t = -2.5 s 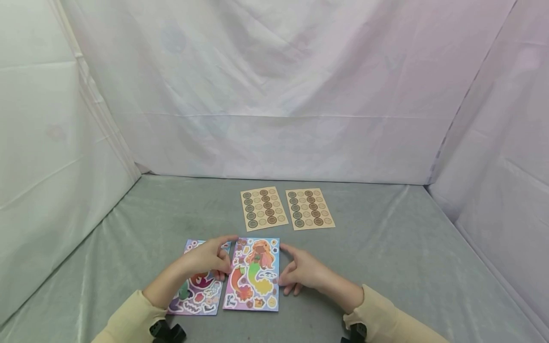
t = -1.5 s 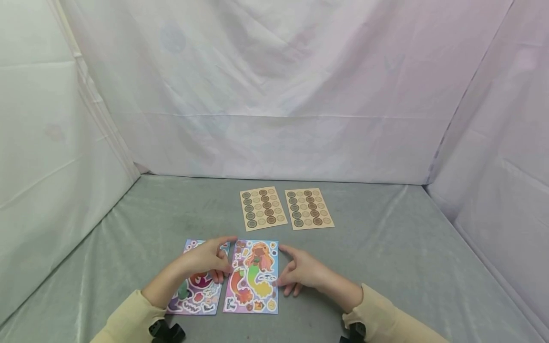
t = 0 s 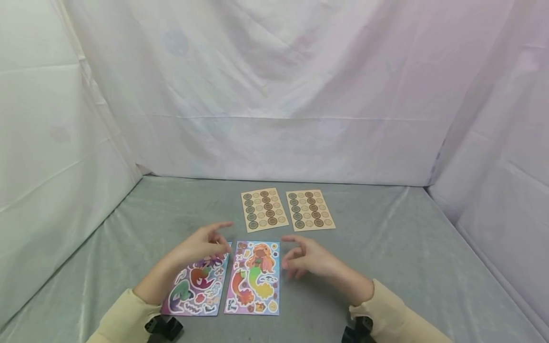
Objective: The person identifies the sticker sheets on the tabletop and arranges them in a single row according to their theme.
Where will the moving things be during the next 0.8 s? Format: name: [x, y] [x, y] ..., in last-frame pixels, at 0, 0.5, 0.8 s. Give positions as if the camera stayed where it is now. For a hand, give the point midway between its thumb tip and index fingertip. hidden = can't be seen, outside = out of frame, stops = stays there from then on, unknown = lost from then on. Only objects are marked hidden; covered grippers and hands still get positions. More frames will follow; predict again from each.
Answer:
left hand: [229, 237] [232, 227] [234, 217]
right hand: [283, 254] [290, 242] [294, 231]

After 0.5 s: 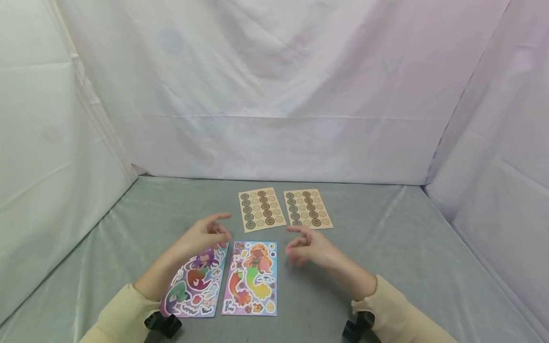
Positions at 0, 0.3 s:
right hand: [287, 241] [292, 231]

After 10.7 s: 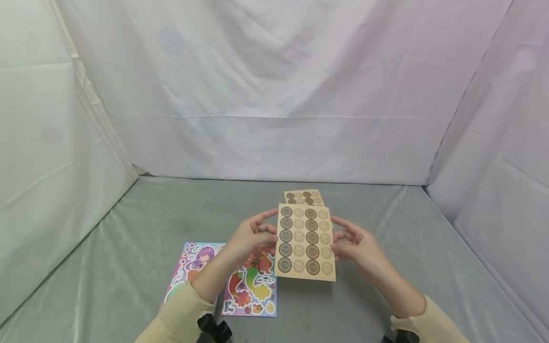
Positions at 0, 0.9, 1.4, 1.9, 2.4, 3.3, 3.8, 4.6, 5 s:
kraft sheet of round stickers: [305, 241] [308, 254] [308, 262] [309, 269] [308, 274] stops
left hand: [279, 225] [282, 236] [283, 245] [283, 251] [284, 257] [284, 259] [284, 260] [285, 260] [285, 255]
right hand: [333, 234] [333, 242] [333, 249] [332, 253] [331, 257] stops

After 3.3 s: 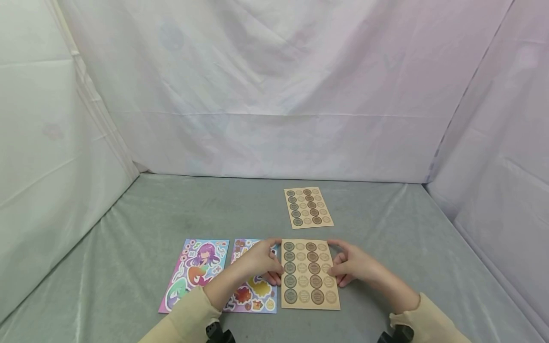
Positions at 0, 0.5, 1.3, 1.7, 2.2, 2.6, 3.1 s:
left hand: [284, 256] [285, 257] [285, 257] [285, 252] [285, 243] [286, 230] [289, 216]
right hand: [329, 258] [329, 258] [327, 259] [328, 256] [330, 248] [333, 239] [336, 222]

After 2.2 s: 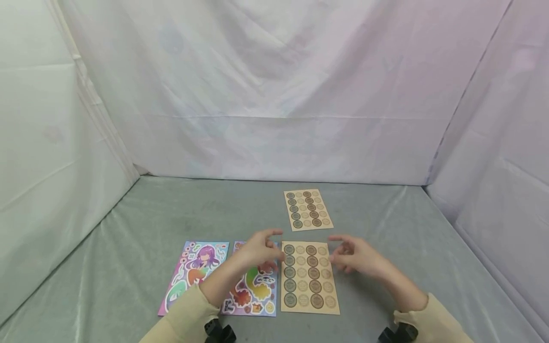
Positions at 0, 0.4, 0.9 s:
left hand: [285, 245] [286, 232] [289, 218]
right hand: [330, 250] [332, 241] [336, 224]

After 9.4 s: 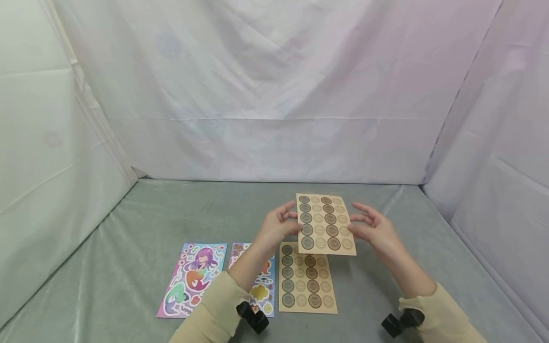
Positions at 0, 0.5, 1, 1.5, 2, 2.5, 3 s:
kraft sheet of round stickers: [325, 224] [329, 231] [334, 238] [339, 243] [348, 250] [353, 254] [357, 260]
left hand: [300, 215] [305, 221] [311, 227] [315, 231] [323, 240] [328, 245] [332, 251]
right hand: [354, 215] [359, 223] [363, 229] [366, 235] [374, 245] [379, 248] [382, 252]

